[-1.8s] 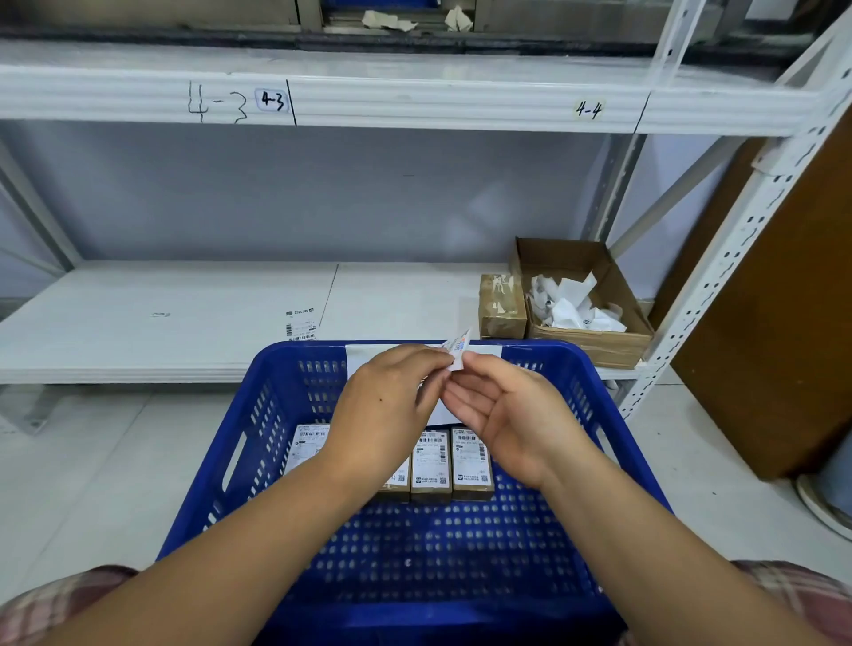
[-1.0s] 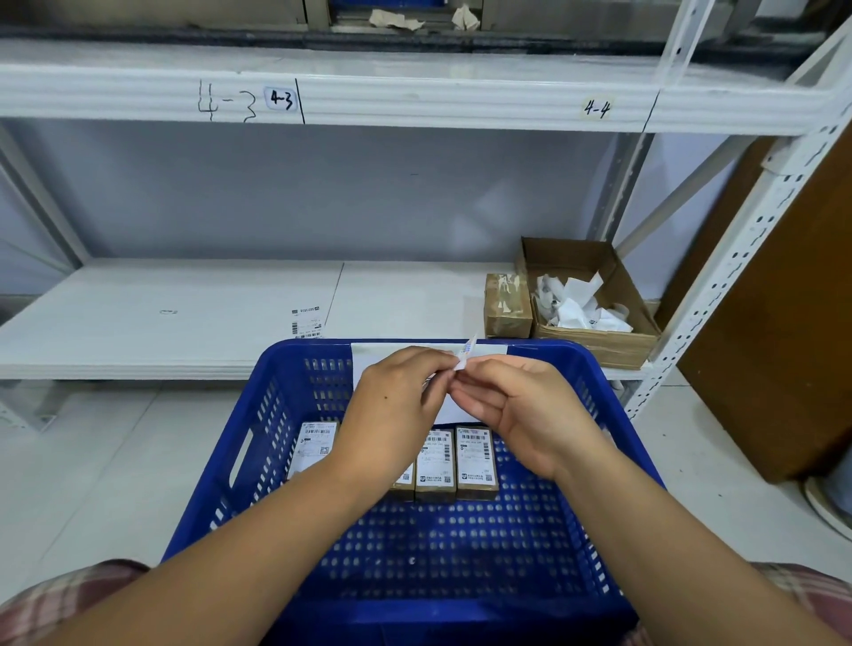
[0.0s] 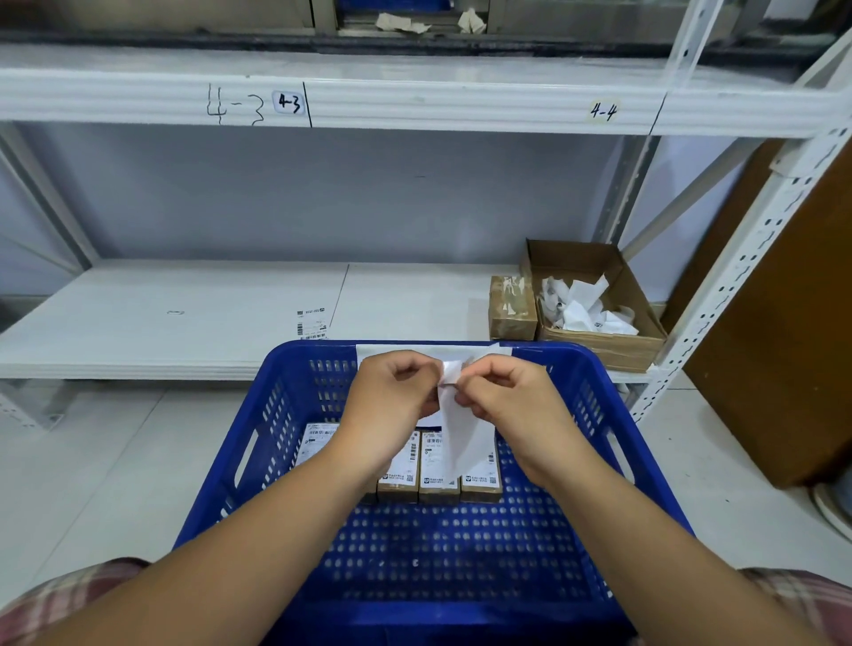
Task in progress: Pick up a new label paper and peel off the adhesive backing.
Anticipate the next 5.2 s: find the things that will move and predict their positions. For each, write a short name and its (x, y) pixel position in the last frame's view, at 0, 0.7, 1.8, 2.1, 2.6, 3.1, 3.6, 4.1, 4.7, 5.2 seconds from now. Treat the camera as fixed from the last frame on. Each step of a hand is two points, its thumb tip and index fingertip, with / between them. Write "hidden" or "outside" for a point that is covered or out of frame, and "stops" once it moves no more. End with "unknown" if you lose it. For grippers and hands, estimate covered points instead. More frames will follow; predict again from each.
new white shipping label: (459, 406) (394, 325) (425, 334) (468, 320) (472, 332) (475, 336) (472, 344) (445, 322) (429, 299) (464, 322)
white label backing paper: (469, 433) (478, 338) (539, 335) (593, 286) (588, 293) stops
left hand: (434, 367)/(451, 378) (351, 331)/(360, 328) (406, 325)/(412, 324) (450, 307)/(457, 307) (455, 322)/(462, 322) (459, 329)/(464, 328) (457, 334)/(461, 334) (427, 318)/(433, 316) (437, 305)/(442, 303) (436, 315)/(441, 309)
right hand: (459, 384)/(448, 386) (532, 340)/(526, 341) (541, 332)/(535, 333) (583, 297)/(581, 299) (560, 328)/(559, 330) (548, 318)/(546, 306) (546, 305)/(553, 296) (452, 294)/(457, 292) (440, 313)/(442, 299) (479, 299)/(477, 301)

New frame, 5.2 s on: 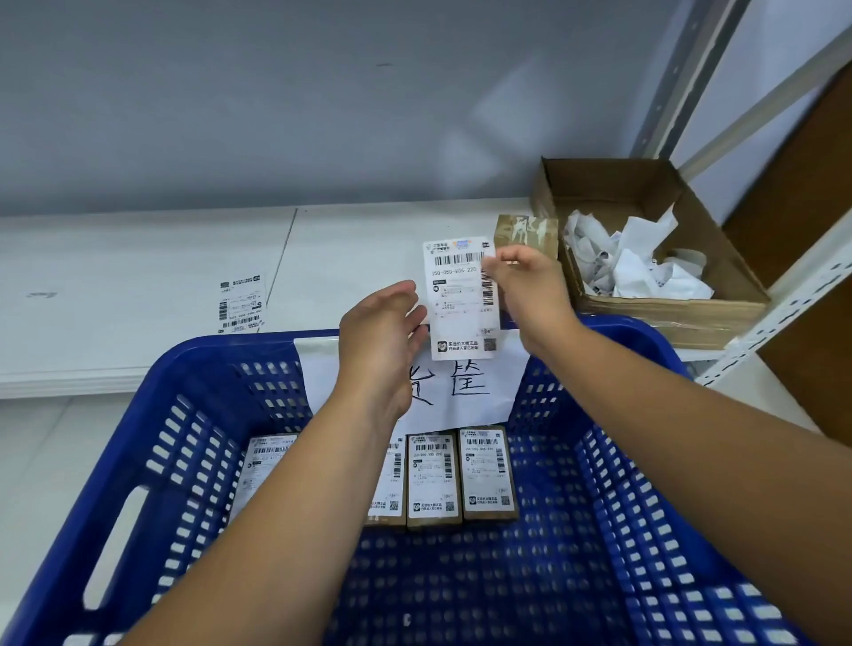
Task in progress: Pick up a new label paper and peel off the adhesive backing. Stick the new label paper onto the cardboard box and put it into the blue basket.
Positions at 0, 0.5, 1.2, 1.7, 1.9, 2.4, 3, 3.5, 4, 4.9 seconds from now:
new white shipping label: (461, 298) (540, 253) (541, 231) (456, 340) (513, 461) (570, 617) (621, 578) (607, 582) (570, 584) (504, 599)
small taped cardboard box: (527, 240) (526, 264) (498, 245) (333, 340) (319, 502) outside outside outside outside outside
left hand: (411, 295)/(420, 284) (496, 251)/(496, 278) (490, 271)/(488, 259) (313, 254)/(280, 201) (281, 385)/(242, 283) (278, 502)/(292, 383) (301, 563)/(367, 400) (304, 512)/(353, 411) (388, 547)/(229, 352) (327, 522)/(339, 420)
right hand: (482, 259)/(480, 264) (561, 235)/(554, 234) (561, 211)/(546, 212) (475, 263)/(447, 282) (519, 374)/(495, 405) (593, 528)/(524, 529) (649, 483)/(599, 499) (650, 480)/(605, 502) (630, 463)/(599, 475) (569, 476)/(548, 487)

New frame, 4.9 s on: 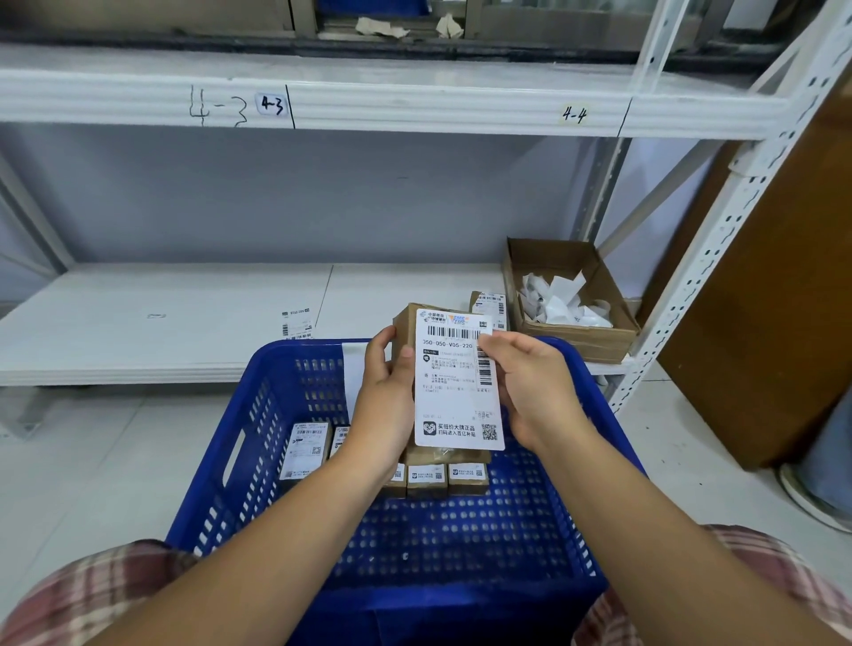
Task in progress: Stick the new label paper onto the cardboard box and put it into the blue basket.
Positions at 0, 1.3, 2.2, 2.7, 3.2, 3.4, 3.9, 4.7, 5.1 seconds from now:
new white shipping label: (457, 380) (458, 383) (459, 385) (455, 385) (444, 367) (444, 368) (421, 360) (453, 328) (439, 341)
small taped cardboard box: (439, 382) (440, 386) (442, 384) (438, 383) (442, 374) (443, 375) (422, 370) (452, 336) (439, 347)
left hand: (407, 340)/(407, 321) (414, 342)/(405, 330) (432, 341)/(407, 311) (423, 345)/(398, 314) (390, 329)/(403, 321) (389, 328)/(410, 319) (368, 322)/(391, 318) (431, 400)/(416, 295) (462, 394)/(418, 301)
right hand: (477, 340)/(469, 341) (477, 340)/(472, 335) (475, 339)/(475, 340) (455, 344)/(482, 324) (464, 335)/(453, 320) (465, 336)/(456, 296) (437, 430)/(441, 307) (458, 388)/(484, 273) (445, 376)/(471, 285)

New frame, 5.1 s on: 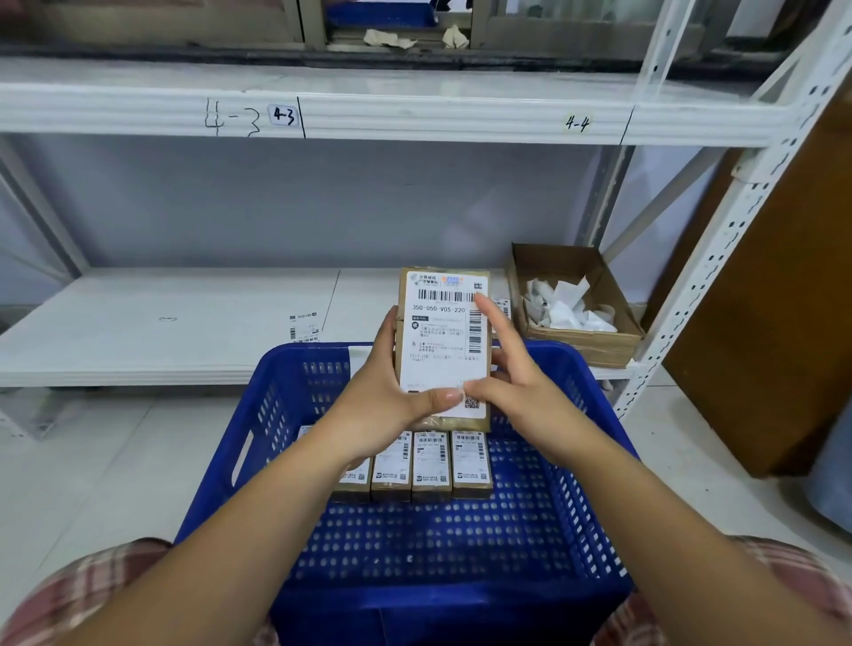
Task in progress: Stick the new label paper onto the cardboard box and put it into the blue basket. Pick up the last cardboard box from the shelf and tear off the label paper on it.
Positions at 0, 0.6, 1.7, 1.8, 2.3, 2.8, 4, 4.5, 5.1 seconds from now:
new white shipping label: (445, 344) (412, 393) (488, 428) (488, 442) (506, 446) (507, 452) (507, 464) stops
small taped cardboard box: (445, 349) (414, 400) (488, 435) (488, 447) (506, 451) (507, 457) (507, 468) stops
small taped cardboard box: (502, 310) (502, 310) (502, 310) (502, 310) (502, 310) (502, 310) (502, 310) (437, 304) (418, 278)
old white shipping label: (503, 309) (503, 309) (503, 309) (503, 309) (503, 309) (503, 309) (503, 309) (438, 303) (420, 273)
left hand: (466, 395)/(424, 304) (380, 304)/(397, 328) (474, 437)/(473, 427) (470, 450)/(469, 442) (501, 467)/(494, 448) (479, 491)/(481, 473) (452, 403)/(458, 383) (430, 350)/(436, 335) (421, 287)/(391, 278)
right hand: (450, 377)/(475, 289) (427, 403)/(433, 321) (494, 425)/(516, 396) (498, 436)/(508, 415) (510, 469)/(512, 445) (509, 466)/(524, 452) (483, 383)/(483, 374) (469, 332)/(493, 319) (427, 328)/(451, 290)

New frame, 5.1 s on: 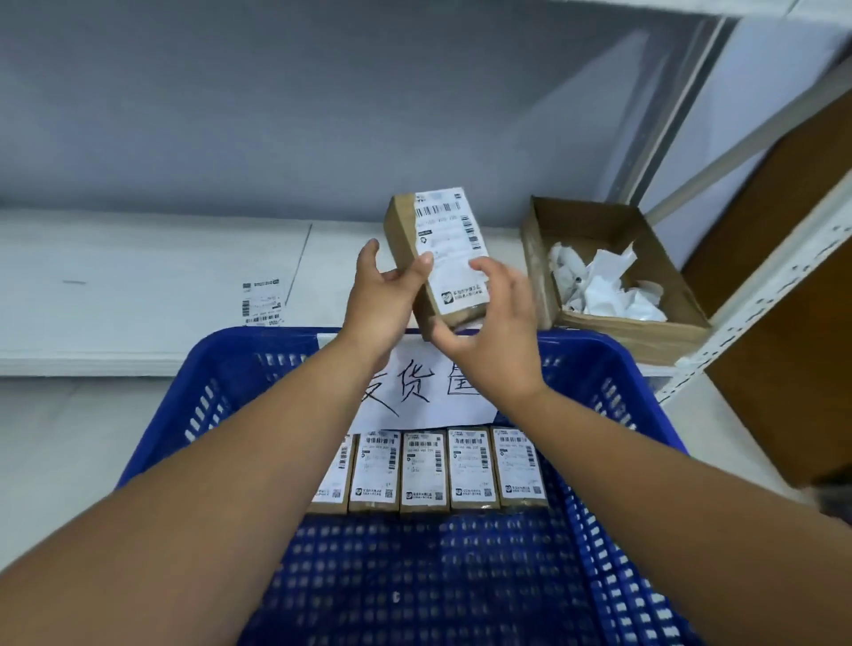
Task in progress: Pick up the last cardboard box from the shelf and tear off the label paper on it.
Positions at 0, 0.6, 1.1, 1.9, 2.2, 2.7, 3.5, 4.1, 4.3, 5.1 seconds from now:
small taped cardboard box: (441, 258) (490, 499) (456, 557) (479, 545) (474, 540) (474, 547) (467, 550) (462, 544) (461, 559) (454, 549)
old white shipping label: (451, 249) (492, 483) (455, 536) (483, 545) (475, 531) (476, 538) (469, 538) (461, 536) (458, 545) (451, 528)
left hand: (425, 257)/(377, 240) (436, 458)/(416, 327) (435, 437)/(436, 350) (446, 438)/(479, 453) (452, 431)/(451, 345) (458, 426)/(454, 364) (440, 395)/(438, 370) (432, 382)/(430, 394) (404, 367)/(412, 390) (437, 394)/(428, 318)
right hand: (431, 321)/(470, 262) (501, 403)/(518, 336) (464, 442)/(519, 372) (480, 445)/(542, 376) (478, 438)/(534, 372) (480, 446)/(532, 379) (476, 443)/(502, 390) (456, 449)/(495, 387) (446, 460)/(497, 398) (473, 464)/(490, 375)

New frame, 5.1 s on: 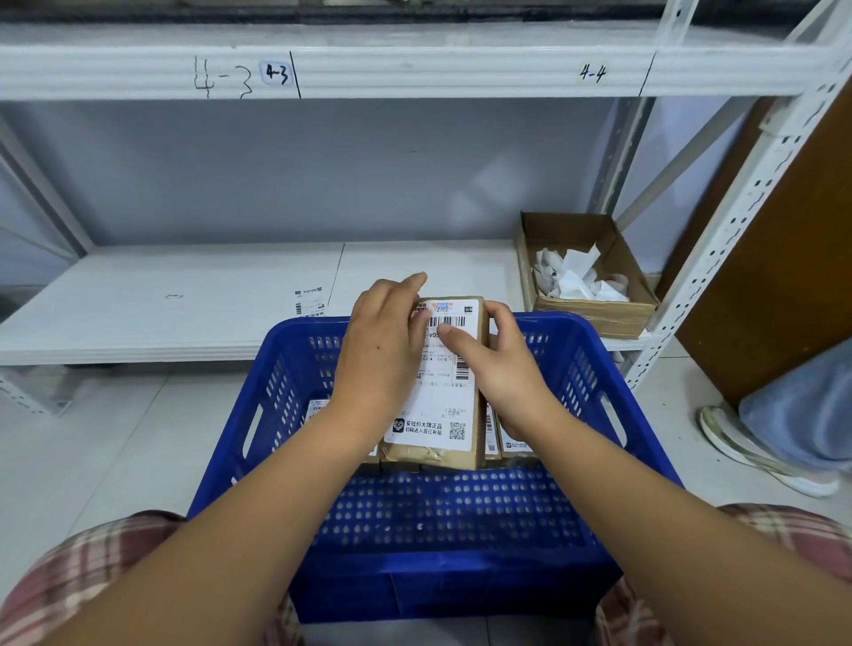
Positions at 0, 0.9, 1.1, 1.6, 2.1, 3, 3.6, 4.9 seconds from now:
small taped cardboard box: (435, 382) (436, 383) (435, 381) (422, 381) (427, 383) (426, 391) (436, 388) (479, 377)
old white shipping label: (434, 374) (435, 376) (434, 375) (418, 373) (426, 378) (426, 389) (437, 392) (484, 382)
left hand: (423, 306)/(419, 273) (403, 305)/(410, 307) (402, 299)/(410, 303) (413, 293)/(404, 306) (438, 312)/(421, 319) (439, 313)/(435, 325) (469, 337)/(457, 319) (466, 368)/(472, 361)
right hand: (437, 327)/(455, 306) (435, 323)/(453, 304) (434, 320)/(449, 303) (454, 295)/(443, 308) (465, 298)/(451, 312) (468, 296)/(440, 317) (455, 305)/(436, 318) (481, 296)/(465, 314)

